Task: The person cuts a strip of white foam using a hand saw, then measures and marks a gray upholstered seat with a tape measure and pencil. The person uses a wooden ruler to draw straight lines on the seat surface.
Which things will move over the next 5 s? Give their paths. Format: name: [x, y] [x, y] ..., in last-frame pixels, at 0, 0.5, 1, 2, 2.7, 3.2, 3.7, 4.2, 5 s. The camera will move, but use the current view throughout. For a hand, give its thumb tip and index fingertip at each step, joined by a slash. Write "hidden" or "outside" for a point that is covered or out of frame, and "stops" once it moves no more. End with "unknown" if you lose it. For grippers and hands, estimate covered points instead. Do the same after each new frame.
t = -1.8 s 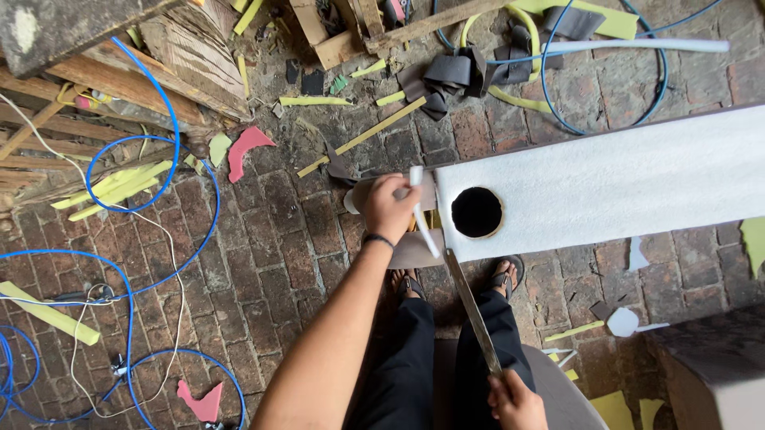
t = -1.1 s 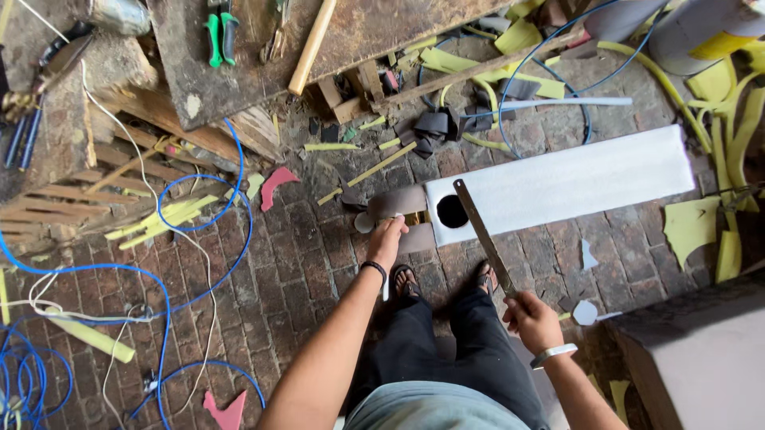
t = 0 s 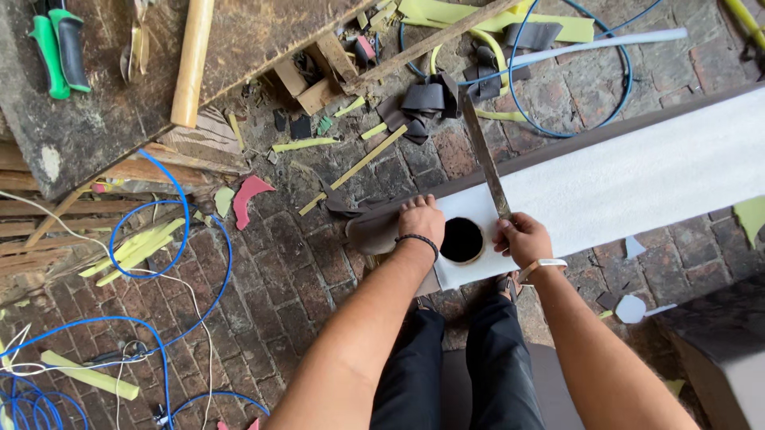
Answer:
long metal saw blade: [483, 155] [480, 156] [479, 150] [577, 221] [589, 147] [466, 156] [368, 128] [267, 15] outside
gray upholstered seat piece with white foam edge: [586, 197] [589, 198] [587, 192] [575, 185] stops
wooden-handled hammer: [194, 54] [194, 54] [194, 54] [194, 54] [194, 54] [194, 54] [194, 54] outside outside
small worn scissors: [136, 36] [136, 36] [136, 36] [136, 36] [136, 36] [136, 36] [136, 36] [136, 36] [168, 12]
left hand: [432, 212]/[426, 196] [423, 218]/[423, 211] [427, 231]/[414, 192] [440, 333]/[425, 304] [424, 301]/[401, 260] [301, 257]/[294, 227] [267, 214]/[270, 188] [220, 102]/[209, 76] [219, 100]/[210, 43]
right hand: [503, 222]/[498, 228] [502, 218]/[498, 223] [500, 213]/[498, 221] [585, 287]/[571, 285] [577, 249]/[559, 248] [475, 244]/[460, 241] [405, 240]/[393, 234] [333, 158]/[331, 155] [208, 40]/[221, 50]

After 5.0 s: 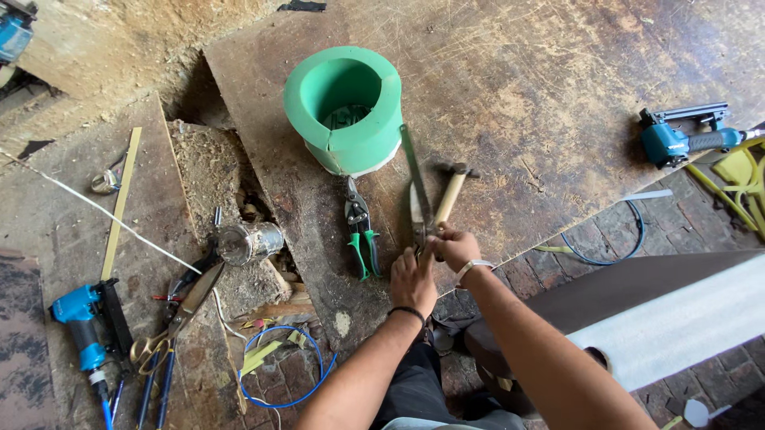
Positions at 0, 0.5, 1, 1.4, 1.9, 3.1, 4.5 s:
long metal saw blade: [417, 182] [414, 195] [430, 217] stops
wooden-handled hammer: [447, 205] [409, 231] [408, 245] stops
small worn scissors: [417, 227] [386, 239] [385, 257] [385, 257] [385, 257] hidden hidden
blue pneumatic staple gun: [685, 136] [685, 136] [685, 136] [685, 136] [685, 136] [697, 106] outside
left hand: [424, 270]/[428, 238] [409, 292]/[397, 251] [463, 291]/[452, 252] [552, 340]/[551, 301] outside [679, 126]/[675, 111] [751, 200]/[729, 197]
right hand: [430, 238]/[431, 241] [416, 246]/[415, 250] [458, 266]/[453, 263] [624, 354]/[615, 342] outside outside outside

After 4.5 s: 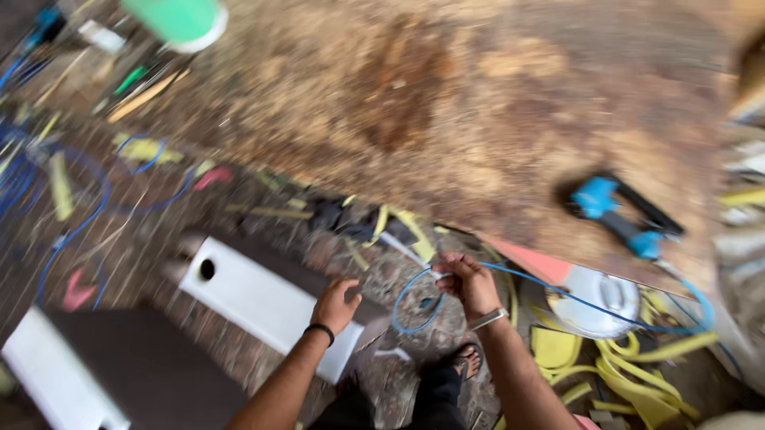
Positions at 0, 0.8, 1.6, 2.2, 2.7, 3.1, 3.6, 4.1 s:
gray upholstered seat piece with white foam edge: [273, 301] [273, 301] [279, 302] [291, 310] [292, 320] [296, 317] [258, 320] [170, 313]
left hand: [359, 297]/[357, 284] [245, 337]/[250, 331] [235, 318]/[240, 315] [236, 294]/[237, 291] [252, 274]/[253, 286] [248, 277]/[244, 287] [193, 284]/[186, 290] outside
right hand: [453, 262]/[443, 255] [289, 326]/[287, 324] [307, 321]/[328, 298] [300, 314]/[322, 302] [371, 339]/[391, 349] [398, 343]/[404, 349] [438, 354]/[448, 352] outside/[553, 414]

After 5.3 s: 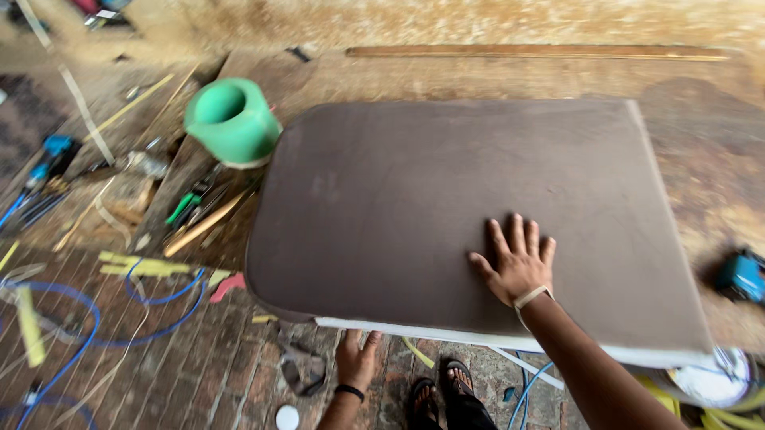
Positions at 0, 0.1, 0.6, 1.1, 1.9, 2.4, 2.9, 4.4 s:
gray upholstered seat piece with white foam edge: [466, 221] [470, 225] [438, 200] [432, 213] [384, 188] stops
left hand: [373, 329]/[371, 324] [345, 330]/[349, 351] [324, 248]/[295, 224] [337, 219]/[305, 183] [328, 251]/[326, 215] [219, 235]/[221, 226] [105, 208]/[109, 205] [74, 191]/[79, 186]
right hand: [473, 257]/[492, 220] [440, 234]/[456, 196] [387, 179]/[400, 146] [337, 182]/[345, 150] [343, 162]/[355, 137] [230, 194]/[239, 180] [152, 237]/[159, 230] [123, 209]/[125, 201]

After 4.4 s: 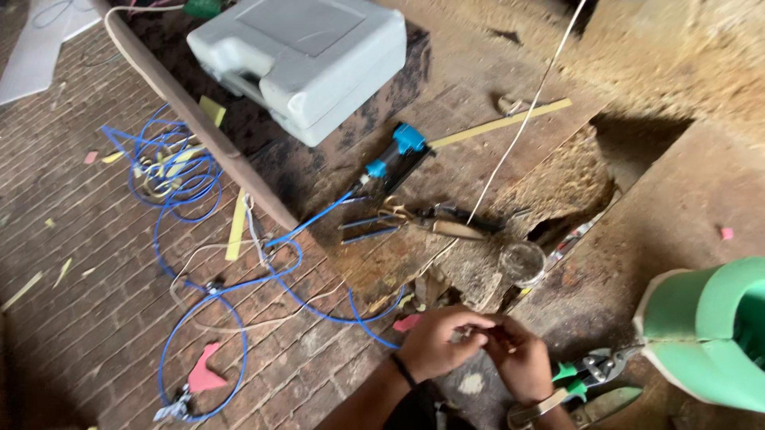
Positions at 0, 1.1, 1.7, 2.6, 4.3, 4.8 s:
small blue tape measure: [510, 105] [524, 125] [479, 184] outside outside outside
red pencil: [496, 337] [482, 341] outside outside outside outside
left hand: [484, 337]/[488, 326] [515, 151]/[537, 137] [473, 167]/[486, 176] outside outside outside
right hand: [481, 338]/[484, 319] [472, 305]/[477, 306] [548, 422]/[551, 410] outside outside unknown

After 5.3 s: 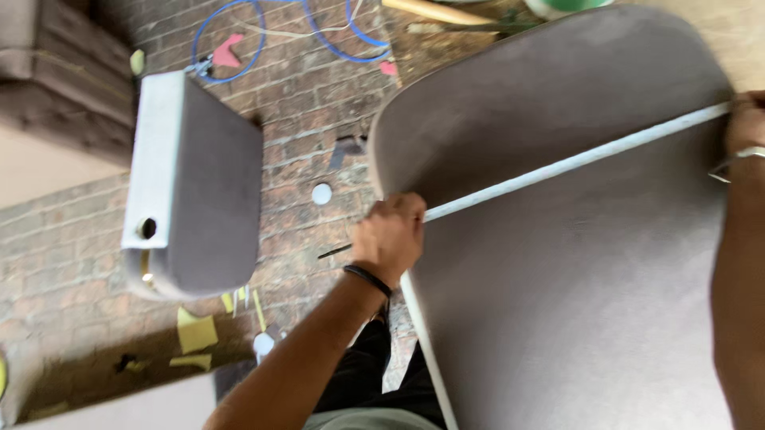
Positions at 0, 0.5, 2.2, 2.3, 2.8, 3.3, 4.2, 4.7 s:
small blue tape measure: [409, 219] [533, 170] [400, 201] [435, 189] [523, 159] [519, 159] [541, 153] [543, 155]
red pencil: outside outside hidden outside outside outside [762, 100] outside
left hand: [419, 211]/[417, 213] [551, 178]/[555, 166] [406, 199]/[410, 197] [444, 190]/[447, 189] [533, 166]/[533, 154] [533, 160]/[520, 159] [550, 156]/[538, 154] [549, 155]/[538, 152]
right hand: [720, 86]/[731, 85] [744, 96]/[753, 98] unknown

